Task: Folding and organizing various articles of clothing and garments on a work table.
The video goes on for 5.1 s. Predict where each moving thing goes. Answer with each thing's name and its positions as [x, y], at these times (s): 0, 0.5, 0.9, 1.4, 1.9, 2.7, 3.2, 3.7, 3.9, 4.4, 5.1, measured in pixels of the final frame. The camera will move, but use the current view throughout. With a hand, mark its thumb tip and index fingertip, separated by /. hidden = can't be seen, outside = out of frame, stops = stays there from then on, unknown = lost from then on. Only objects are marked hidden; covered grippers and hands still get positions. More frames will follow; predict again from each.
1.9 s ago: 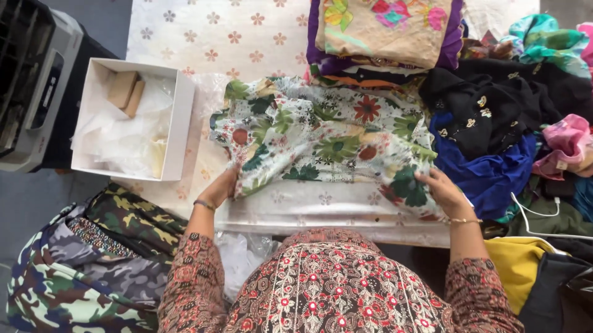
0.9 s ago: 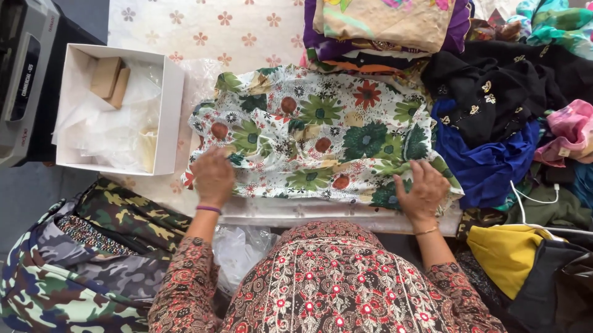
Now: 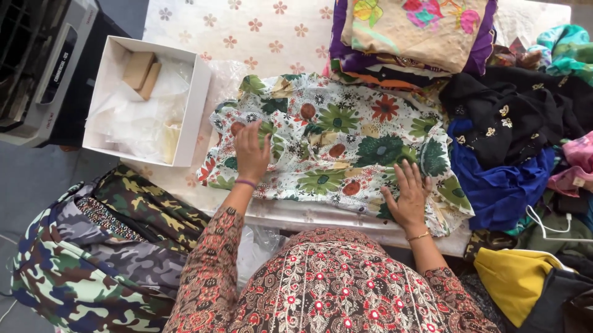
white floral print shirt: [334, 146] [323, 136] [318, 138] [322, 133] [329, 136] [338, 139] [342, 141] [337, 147] stops
left hand: [270, 137]/[262, 123] [269, 174]/[237, 147] [268, 172]/[235, 146] [255, 168]/[230, 146] [244, 171]/[228, 149] [259, 173]/[236, 149] [310, 190]/[311, 153] [308, 195]/[309, 155] [306, 195]/[308, 157] [302, 191]/[305, 157] [248, 169]/[240, 144]
right hand: [382, 186]/[395, 164] [311, 141]/[315, 139] [312, 93]/[307, 89] [330, 119]/[323, 101] [370, 140]/[368, 138] [363, 181]/[366, 167] [427, 218]/[423, 210] [345, 195]/[347, 176] [364, 191]/[377, 166] [311, 182]/[310, 158] [314, 180]/[315, 156]

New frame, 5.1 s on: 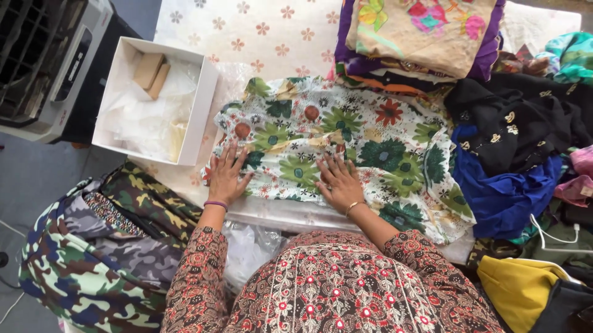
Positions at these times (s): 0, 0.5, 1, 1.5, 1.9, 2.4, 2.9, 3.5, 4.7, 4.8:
white floral print shirt: [338, 150] [338, 150] [335, 156] [338, 171] [337, 172] [335, 171] [332, 172] [337, 171] stops
left hand: [252, 171]/[245, 146] [288, 215]/[295, 181] [290, 77]/[286, 67] [280, 127]/[280, 127] [305, 134]/[297, 124] [272, 157]/[276, 164] [284, 139]/[278, 115] [269, 133]/[269, 126] [259, 122]/[271, 125] [258, 121]/[271, 126]
right hand: [317, 184]/[319, 160] [316, 199]/[322, 167] [406, 116]/[415, 104] [429, 151]/[429, 151] [382, 168]/[388, 155] [339, 171]/[345, 142] [345, 171]/[354, 143] [331, 192]/[322, 181] [325, 186]/[325, 181] [329, 176]/[330, 166]

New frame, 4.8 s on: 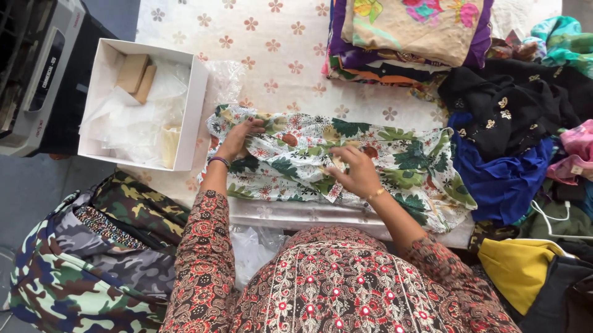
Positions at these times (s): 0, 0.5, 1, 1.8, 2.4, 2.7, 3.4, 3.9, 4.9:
white floral print shirt: [337, 165] [338, 166] [331, 165] [326, 161] [314, 162] [314, 162] [308, 160] [317, 164] [311, 161]
left hand: [251, 118]/[264, 122] [255, 120]/[259, 117] [295, 136]/[291, 114] [343, 169]/[343, 136] [341, 179]/[344, 145] [342, 179]/[347, 146] [360, 162]/[359, 166] [365, 169]/[367, 169] [355, 160]/[353, 161]
right hand: [327, 171]/[327, 160] [340, 145]/[345, 140] [367, 161]/[371, 146] [429, 167]/[430, 165] [396, 164]/[398, 147] [432, 197]/[458, 183] [422, 202]/[447, 185] [508, 181]/[512, 180] [418, 169]/[427, 173]

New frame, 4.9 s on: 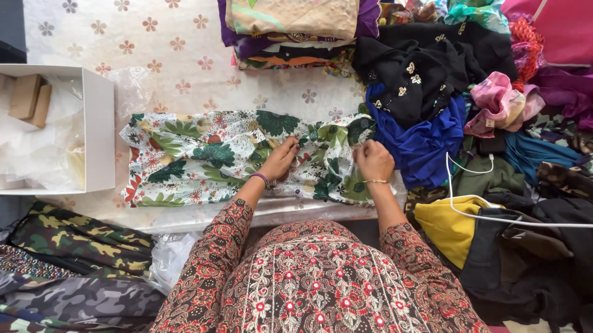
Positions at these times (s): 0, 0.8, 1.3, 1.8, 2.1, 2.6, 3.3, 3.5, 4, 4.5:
white floral print shirt: [256, 157] [253, 155] [256, 156] [262, 154] [261, 153] [261, 152] [261, 152] [262, 151] [244, 148] [218, 156]
left hand: [298, 148]/[296, 150] [302, 158]/[303, 156] [309, 168]/[309, 142] [314, 170]/[313, 140] [303, 163]/[298, 133] [302, 170]/[299, 136] [338, 194]/[351, 163] [339, 172]/[348, 152] [329, 175]/[335, 150] [235, 153]/[245, 151]
right hand: [358, 147]/[366, 150] [386, 138]/[385, 127] [361, 126]/[353, 121] [358, 135]/[351, 125] [354, 148]/[350, 147] [337, 154]/[339, 140] [369, 191]/[362, 179] [354, 204]/[348, 196] [322, 142]/[318, 135] [243, 163]/[245, 127]

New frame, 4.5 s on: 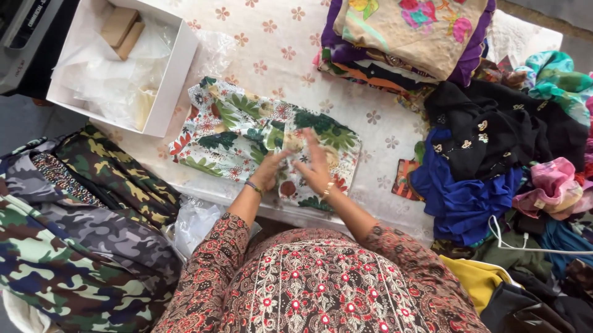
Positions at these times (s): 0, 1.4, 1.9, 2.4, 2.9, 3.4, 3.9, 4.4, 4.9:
white floral print shirt: [271, 146] [286, 146] [290, 144] [295, 149] [295, 149] [293, 151] [319, 168] stops
left hand: [286, 148]/[293, 149] [296, 148]/[310, 142] [312, 201]/[311, 195] [288, 137]/[287, 115] [295, 201]/[293, 161] [298, 184]/[308, 159] [291, 147]/[298, 144] [284, 154]/[281, 139] [318, 147]/[320, 123]
right hand: [295, 162]/[309, 129] [291, 150]/[293, 114] [292, 170]/[300, 136] [293, 181]/[298, 141] [308, 191]/[307, 183] [325, 173]/[335, 153] [350, 172]/[348, 157] [352, 162]/[371, 140] [323, 148]/[328, 125]

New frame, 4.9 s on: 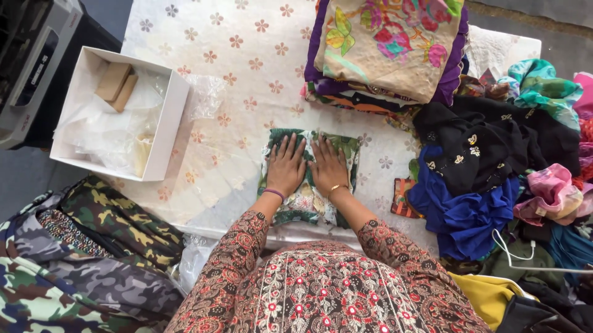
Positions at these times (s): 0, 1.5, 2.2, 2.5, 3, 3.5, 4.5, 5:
white floral print shirt: [310, 178] [330, 157] [387, 26] [379, 39] stops
black garment with gold embellishments: [485, 142] [485, 142] [485, 142] [485, 142] [485, 142] [485, 142] [446, 151] [334, 165]
left hand: [305, 161]/[304, 138] [301, 141]/[296, 124] outside outside outside outside [324, 204]/[318, 179] [257, 173]/[258, 168]
right hand: [310, 161]/[313, 139] [362, 148]/[369, 137] [429, 24]/outside outside [395, 1]/outside [437, 19]/[448, 1] [359, 187]/[358, 185] [367, 206]/[374, 182]

